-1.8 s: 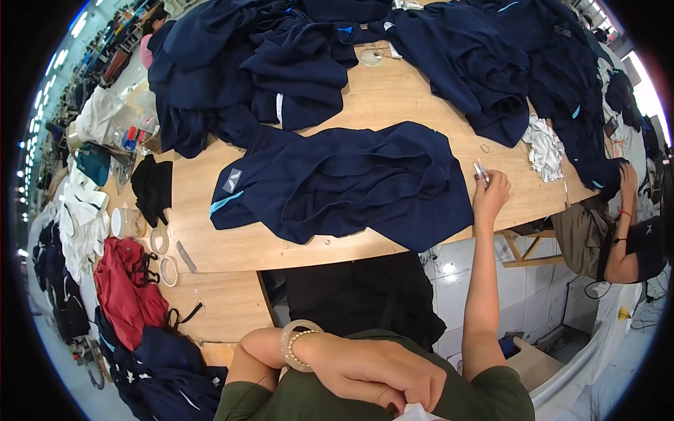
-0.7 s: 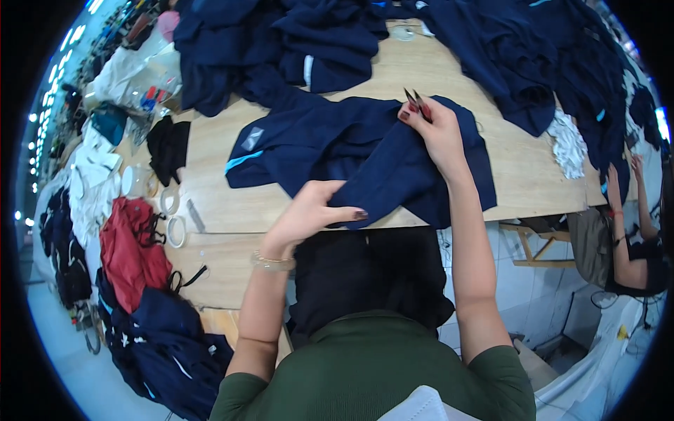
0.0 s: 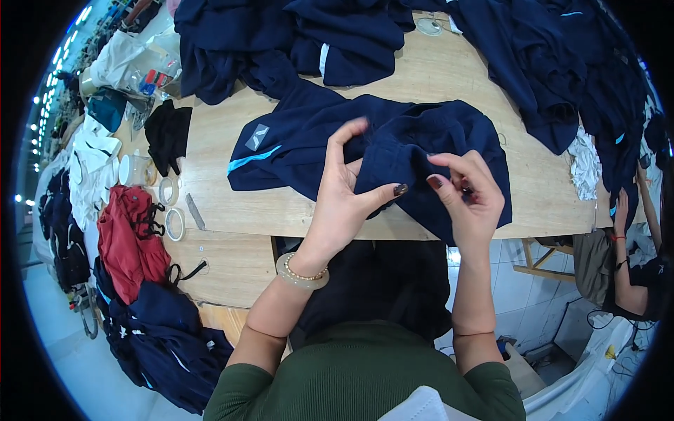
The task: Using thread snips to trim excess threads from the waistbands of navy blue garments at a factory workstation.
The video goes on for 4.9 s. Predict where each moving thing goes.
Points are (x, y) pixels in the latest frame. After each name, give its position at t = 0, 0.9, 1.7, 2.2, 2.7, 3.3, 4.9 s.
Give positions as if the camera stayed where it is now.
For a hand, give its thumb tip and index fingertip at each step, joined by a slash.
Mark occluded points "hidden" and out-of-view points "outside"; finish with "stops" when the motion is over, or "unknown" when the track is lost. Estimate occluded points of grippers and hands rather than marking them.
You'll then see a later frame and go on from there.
red and black thread snips: (464, 189) (442, 171) (481, 146) (447, 183) (442, 180) (441, 179) (463, 190)
left hand: (401, 191)/(375, 125) (408, 188)/(409, 152) (408, 188)/(407, 173) (399, 184)/(398, 168) (400, 183)/(396, 167) (399, 182)/(397, 168) (402, 196)/(383, 123)
right hand: (427, 180)/(433, 159) (417, 165)/(420, 160) (454, 145)/(454, 150) (437, 190)/(451, 181) (429, 185)/(448, 176) (431, 185)/(449, 177) (431, 185)/(434, 168)

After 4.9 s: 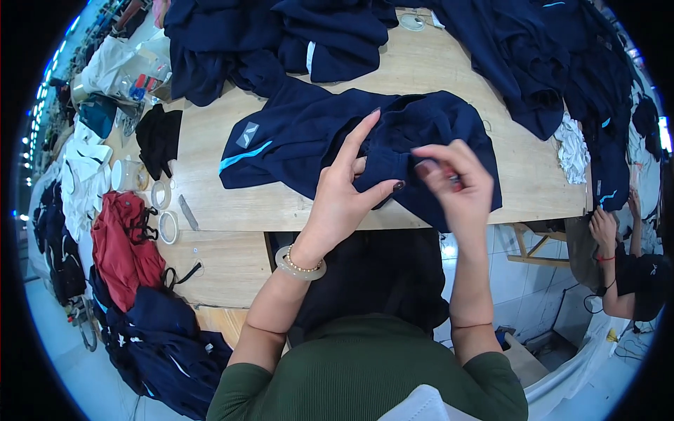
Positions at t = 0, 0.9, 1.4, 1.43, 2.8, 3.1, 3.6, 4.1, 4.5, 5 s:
red and black thread snips: (451, 175) (412, 165) (418, 162) (416, 162) (420, 180) (417, 179) (392, 206) (445, 169) (406, 195) (419, 169)
left hand: (391, 184)/(369, 114) (374, 168)/(374, 164) (362, 161)/(361, 162) (363, 161)/(362, 162) (384, 184)/(385, 181) (379, 180)/(380, 179) (365, 172)/(369, 170) (358, 214)/(358, 190) (365, 191)/(366, 165) (375, 201)/(366, 157)
right hand: (419, 172)/(420, 155) (390, 170)/(395, 163) (412, 172)/(420, 158) (412, 171)/(420, 158) (421, 192)/(426, 174) (417, 191)/(423, 175) (385, 201)/(386, 193) (428, 167)/(421, 181) (391, 186)/(394, 186) (414, 179)/(417, 171)

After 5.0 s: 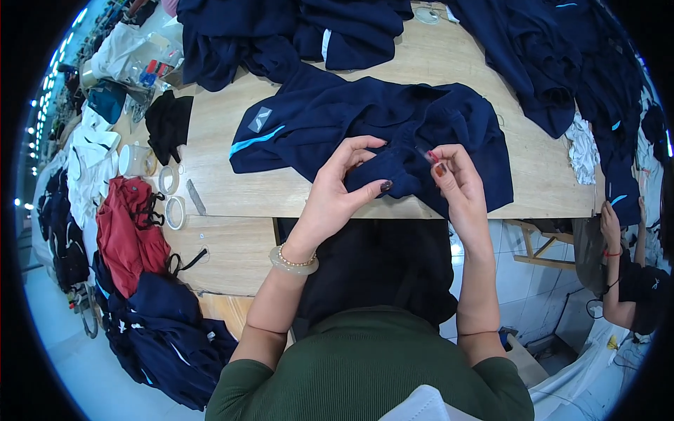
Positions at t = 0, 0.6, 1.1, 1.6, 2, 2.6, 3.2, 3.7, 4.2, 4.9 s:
red and black thread snips: (433, 158) (416, 184) (497, 151) (442, 158) (434, 177) (430, 176) (412, 172) (415, 173) (464, 166) (440, 193)
navy garment with light blue stripe: (374, 135) (373, 136) (368, 134) (373, 135) (373, 136) (374, 137) (409, 138) (410, 136) (413, 135) (381, 137)
left hand: (389, 188)/(380, 144) (392, 184)/(391, 152) (385, 173)/(376, 146) (383, 177)/(377, 165) (385, 176)/(376, 163) (386, 176)/(376, 164) (367, 173)/(375, 166) (371, 173)/(382, 170) (373, 173)/(385, 171) (399, 187)/(405, 171)
right hand: (428, 167)/(431, 160) (407, 181)/(410, 165) (482, 152)/(474, 154) (428, 169)/(437, 151) (426, 188)/(440, 168) (419, 184)/(428, 167) (404, 182)/(416, 169) (410, 180)/(422, 165) (455, 177)/(465, 162) (436, 200)/(444, 195)

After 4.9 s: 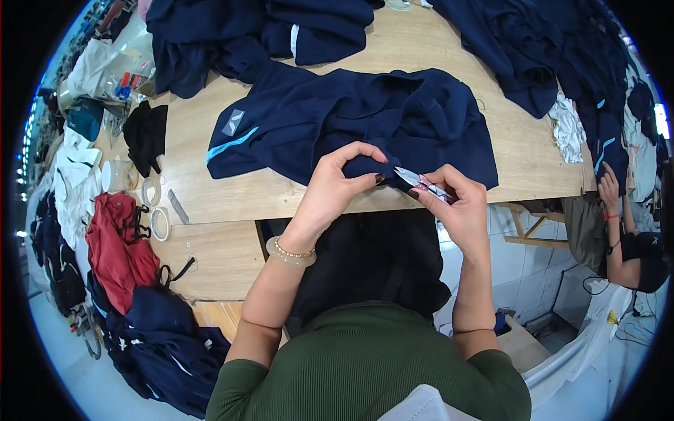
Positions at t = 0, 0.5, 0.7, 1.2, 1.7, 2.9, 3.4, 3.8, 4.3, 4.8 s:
red and black thread snips: (421, 183) (414, 181) (413, 182) (412, 182) (411, 181) (405, 187) (429, 165) (419, 159) (412, 160) (405, 165)
left hand: (378, 180)/(383, 163) (380, 184)/(384, 168) (380, 183)/(392, 157) (374, 183)/(383, 142) (381, 185)/(381, 139) (373, 179)/(368, 127) (367, 186)/(362, 132) (371, 187)/(370, 134) (364, 191)/(360, 129) (368, 195)/(366, 133)
right hand: (417, 191)/(425, 185) (410, 190)/(421, 184) (409, 190)/(420, 184) (408, 192)/(419, 185) (405, 188)/(419, 183) (388, 182)/(382, 164) (407, 162)/(408, 159) (396, 156)/(397, 152) (403, 170)/(412, 149) (396, 173)/(405, 153)

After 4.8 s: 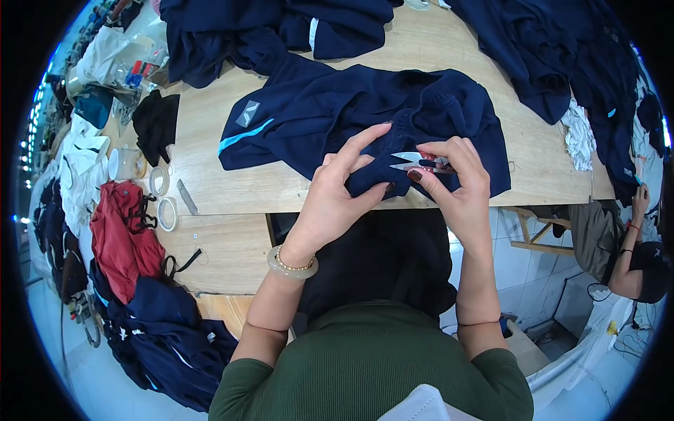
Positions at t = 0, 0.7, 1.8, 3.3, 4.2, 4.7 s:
red and black thread snips: (423, 163) (423, 166) (455, 149) (440, 159) (409, 172) (404, 173)
left hand: (386, 192)/(386, 129) (386, 194)/(388, 130) (388, 190)/(389, 122) (370, 171)/(364, 147) (368, 163)/(362, 142) (369, 165)/(363, 141)
right hand: (414, 171)/(424, 151) (415, 177)/(422, 155) (431, 141)/(427, 148) (407, 152)/(412, 153) (408, 179)/(421, 165) (404, 183)/(416, 167)

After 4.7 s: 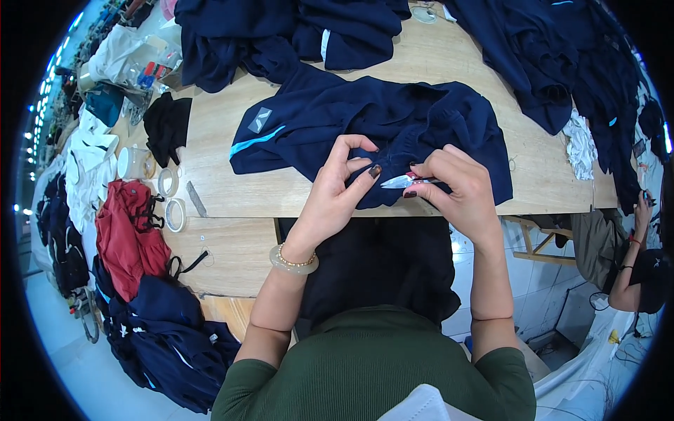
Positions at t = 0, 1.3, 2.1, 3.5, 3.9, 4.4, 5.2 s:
red and black thread snips: (410, 181) (426, 166) (419, 167) hidden (406, 170) (406, 171) hidden
left hand: (376, 173)/(371, 149) (368, 178)/(367, 163) (367, 173)/(372, 171) stops
right hand: (410, 190)/(422, 175) (397, 157)/(397, 164) (413, 177)/(418, 156) unknown

